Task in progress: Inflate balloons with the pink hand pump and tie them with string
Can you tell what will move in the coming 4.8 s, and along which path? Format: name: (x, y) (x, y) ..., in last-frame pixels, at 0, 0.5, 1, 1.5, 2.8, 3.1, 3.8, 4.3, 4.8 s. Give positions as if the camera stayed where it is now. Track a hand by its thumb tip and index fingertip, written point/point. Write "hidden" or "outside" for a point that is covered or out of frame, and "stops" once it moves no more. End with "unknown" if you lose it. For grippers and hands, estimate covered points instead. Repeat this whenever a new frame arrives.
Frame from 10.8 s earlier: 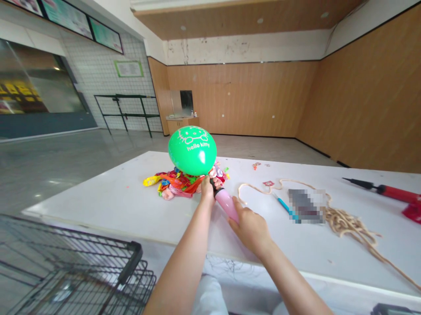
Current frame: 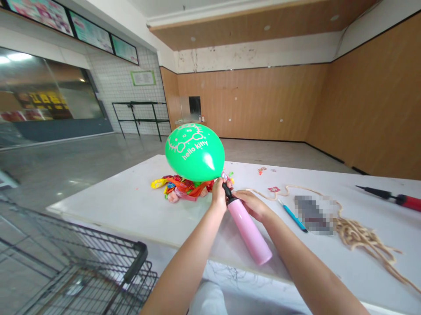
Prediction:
green Hello Kitty balloon: (195, 152) (227, 149) (233, 155) (221, 151) (234, 154) (241, 153) (229, 154) (237, 155) (237, 150)
pink hand pump: (247, 227) (256, 224) (259, 228) hidden (241, 208) stops
long beige string: (261, 195) (261, 195) (261, 195) (261, 195) (269, 191) (268, 189) (273, 170) (261, 192) (282, 190)
left hand: (224, 176)/(224, 182) (233, 176)/(233, 183) (231, 178)/(230, 184) (223, 175)/(225, 180) (234, 181)/(236, 189) (236, 182)/(237, 189) (234, 181)/(237, 189) (234, 180)/(235, 188) (244, 181)/(245, 190)

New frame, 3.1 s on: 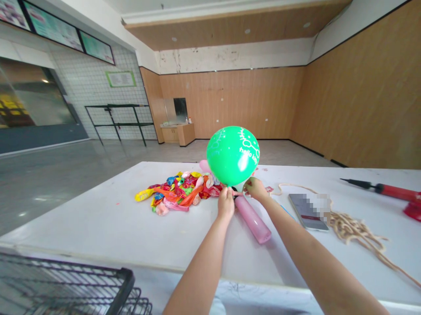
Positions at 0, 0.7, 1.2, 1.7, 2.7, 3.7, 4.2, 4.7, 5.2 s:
green Hello Kitty balloon: (233, 156) (221, 158) (229, 159) (229, 153) (246, 146) (222, 153) (228, 158) (247, 163) (236, 159)
long beige string: (263, 192) (270, 173) (258, 196) (282, 196) (282, 196) (282, 196) (282, 196) (261, 194) (258, 210)
left hand: (230, 186)/(232, 195) (228, 186)/(231, 194) (228, 185)/(230, 194) (238, 186)/(240, 195) (245, 188)/(242, 189) (238, 186)/(235, 189) (236, 187)/(235, 188) stops
right hand: (244, 187)/(244, 190) (270, 151)/(272, 155) (257, 185)/(255, 183) (234, 183)/(241, 194) (240, 183)/(250, 188) (243, 202)/(252, 203) (239, 195)/(241, 201) (259, 194)/(258, 192) (264, 208)/(263, 210)

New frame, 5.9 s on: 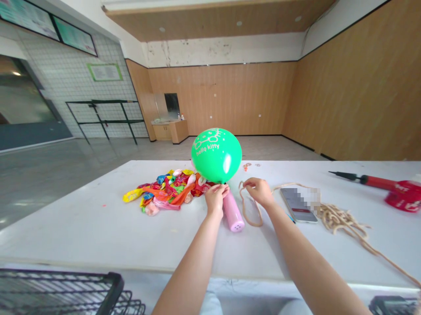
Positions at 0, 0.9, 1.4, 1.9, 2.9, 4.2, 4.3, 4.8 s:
green Hello Kitty balloon: (216, 156) (242, 151) (233, 154) (213, 158) (227, 145) (224, 155) (229, 156) (234, 157)
long beige string: (253, 203) (255, 202) (257, 199) (252, 210) (237, 193) (242, 197) stops
left hand: (226, 184)/(225, 186) (237, 186)/(234, 189) (237, 188)/(237, 192) (234, 190)/(235, 195) (230, 183)/(229, 183) (230, 185)/(231, 187) (231, 186)/(232, 188) (229, 186)/(231, 191)
right hand: (247, 186)/(243, 187) (239, 180)/(241, 180) (241, 178)/(242, 178) (224, 182)/(221, 186) (228, 187)/(227, 187) (232, 185)/(231, 189) (232, 186)/(231, 189) (230, 184)/(234, 191)

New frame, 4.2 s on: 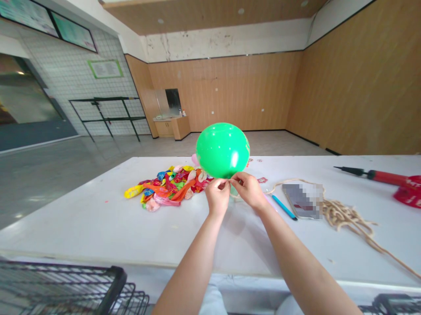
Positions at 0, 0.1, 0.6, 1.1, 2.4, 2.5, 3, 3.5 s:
green Hello Kitty balloon: (223, 151) (228, 151) (234, 153) (229, 154) (231, 139) (235, 140) (227, 155) (210, 146)
left hand: (230, 182)/(231, 183) (230, 182)/(232, 184) (229, 182)/(231, 187) (228, 182)/(228, 187) (223, 180)/(221, 182) (224, 178)/(221, 181) (226, 180)/(225, 182) (229, 184)/(228, 188)
right hand: (232, 181)/(231, 185) (232, 182)/(231, 185) (230, 180)/(233, 188) (221, 170)/(220, 173) (225, 183)/(228, 185) (224, 184)/(226, 185) (228, 179)/(232, 184) (229, 181)/(230, 186)

